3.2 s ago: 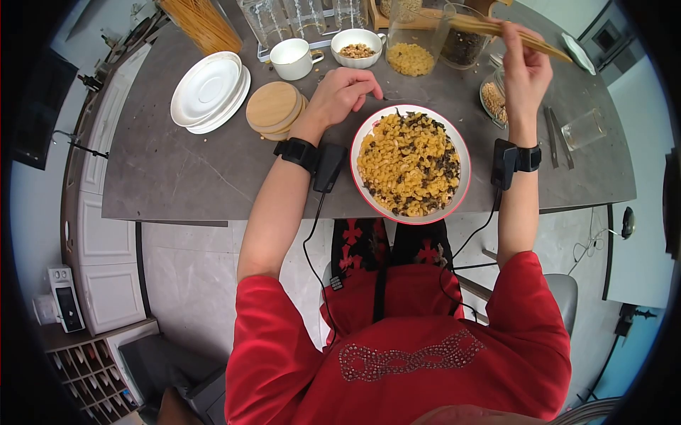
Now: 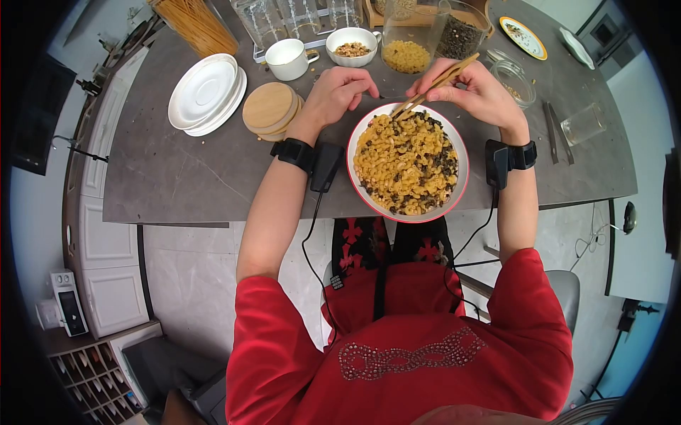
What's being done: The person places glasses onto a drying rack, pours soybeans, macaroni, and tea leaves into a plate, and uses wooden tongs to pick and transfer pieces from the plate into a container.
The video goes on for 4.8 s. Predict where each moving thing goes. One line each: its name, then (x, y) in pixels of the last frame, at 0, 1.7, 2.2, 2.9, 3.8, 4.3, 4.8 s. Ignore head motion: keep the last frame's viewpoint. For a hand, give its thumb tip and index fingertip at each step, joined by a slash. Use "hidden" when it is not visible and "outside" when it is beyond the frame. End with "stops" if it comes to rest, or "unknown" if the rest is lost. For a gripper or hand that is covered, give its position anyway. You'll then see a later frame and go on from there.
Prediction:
wooden tongs: (436, 84) (442, 84) (449, 85) (443, 75) (453, 70) stops
right hand: (429, 95)/(423, 94) (432, 96)/(427, 94) (439, 98)/(432, 90) (430, 86)/(427, 74) (443, 70)/(439, 64) (444, 77)/(437, 78) (450, 73)/(442, 72)

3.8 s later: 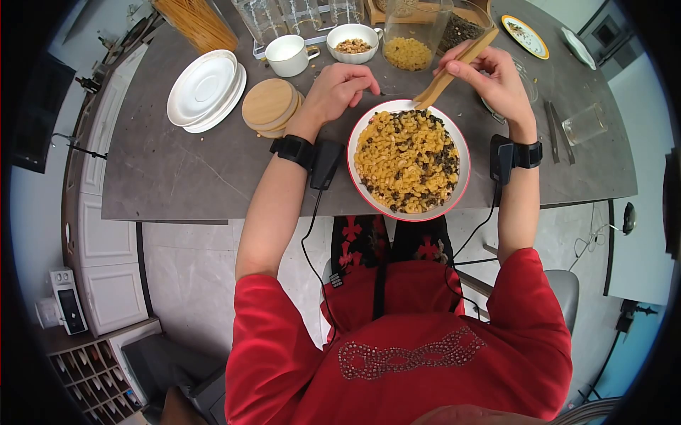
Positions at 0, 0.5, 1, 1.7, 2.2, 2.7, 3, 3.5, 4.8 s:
wooden tongs: (455, 67) (454, 73) (457, 71) (460, 62) (435, 112) (424, 118) (434, 106) (513, 34) outside
tall clear jar of macaroni: (412, 33) (412, 33) (412, 33) (412, 33) (412, 33) (412, 33) (412, 33) (412, 33) (414, 53)
right hand: (445, 67)/(440, 61) (446, 74)/(439, 75) (452, 70)/(444, 69) (448, 64)/(440, 54) (424, 134)/(417, 116) (411, 144)/(405, 134) (420, 124)/(414, 113) (504, 30)/(500, 20) outside

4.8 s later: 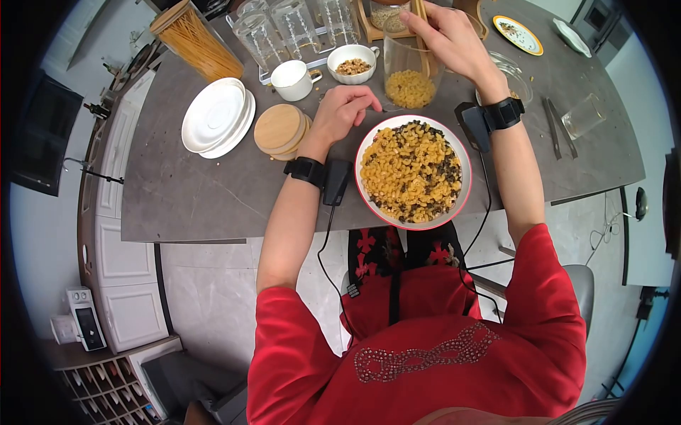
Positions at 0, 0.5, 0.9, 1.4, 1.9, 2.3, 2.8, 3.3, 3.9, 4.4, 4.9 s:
wooden tongs: (419, 15) (484, 61) (528, 45) (482, 35) (476, 38) (472, 36) (463, 38) (472, 49) (500, 54) (501, 59) (516, 69)
clear jar of dark tea leaves: (456, 44) (456, 44) (456, 44) (456, 44) (465, 56) (468, 58) (461, 82) (469, 103) (456, 89) stops
left hand: (368, 99)/(375, 111) (367, 98)/(374, 110) (368, 99)/(375, 112) (374, 99)/(379, 105) (378, 98)/(378, 100) (388, 106)/(378, 89) (398, 114)/(378, 76) (392, 110)/(369, 70) (392, 104)/(371, 77) (394, 131)/(363, 136) (393, 120)/(375, 129)
right hand: (405, 16)/(409, 17) (485, 62)/(469, 47) (518, 34)/(507, 22) (476, 38)/(475, 31) (471, 33)/(470, 33) (462, 40)/(466, 30) (456, 48)/(459, 50) (457, 56)/(457, 61) (472, 49)/(472, 44) (472, 51)/(473, 51) (473, 58)/(474, 52)

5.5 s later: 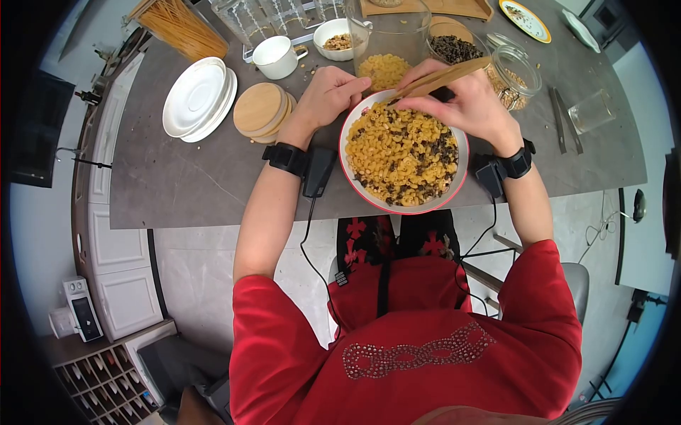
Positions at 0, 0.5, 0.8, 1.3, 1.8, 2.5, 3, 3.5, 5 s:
wooden tongs: (438, 80) (426, 83) (434, 77) (444, 74) (424, 88) (422, 85) outside (420, 74) (440, 65)
left hand: (370, 81)/(356, 104) (361, 74)/(353, 105) (359, 69)/(354, 103) (359, 68)/(355, 103) (359, 70)/(354, 103) (359, 70)/(355, 103) (356, 69)/(353, 104) (357, 68)/(352, 102) (359, 65)/(356, 100)
right hand: (404, 106)/(407, 86) (400, 109)/(400, 93) (402, 102)/(404, 90) (409, 93)/(411, 79) (396, 114)/(394, 99) (396, 114)/(394, 98) outside (391, 105)/(392, 91) (410, 78)/(406, 68)

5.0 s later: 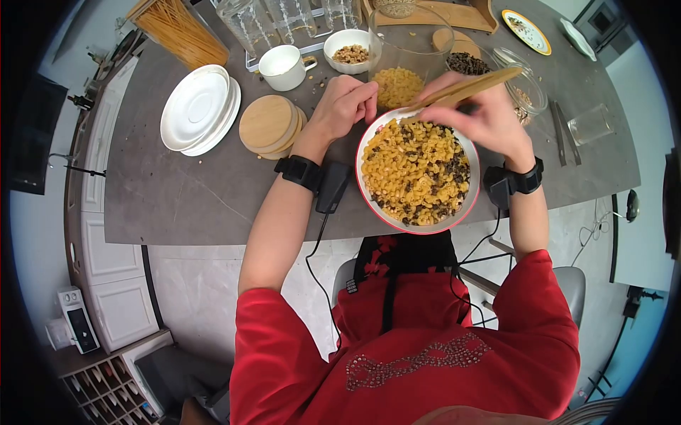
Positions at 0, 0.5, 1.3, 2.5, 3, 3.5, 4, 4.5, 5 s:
wooden tongs: (463, 90) (431, 109) (458, 89) (494, 61) (433, 113) (462, 91) (429, 116) (503, 87) (446, 116)
right hand: (433, 103)/(428, 91) (410, 130)/(409, 118) (433, 106)/(428, 95) (463, 66)/(458, 45) (410, 135)/(403, 118) (430, 107)/(428, 95) (409, 140)/(403, 126) (459, 85)/(458, 65) (416, 140)/(412, 120)

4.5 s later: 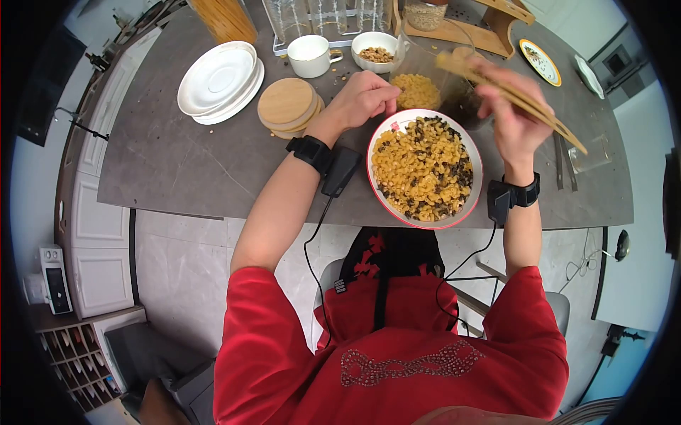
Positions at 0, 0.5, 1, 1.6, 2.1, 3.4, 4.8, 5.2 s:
wooden tongs: (513, 96) (459, 118) (443, 115) (449, 113) (459, 109) (513, 77) (489, 103) (454, 123)
right hand: (475, 89)/(476, 72) (429, 136)/(428, 118) (419, 138)/(420, 121) (426, 134)/(430, 121) (430, 130)/(430, 113) (486, 70)/(486, 51) (453, 110)/(452, 93) (430, 141)/(425, 126)

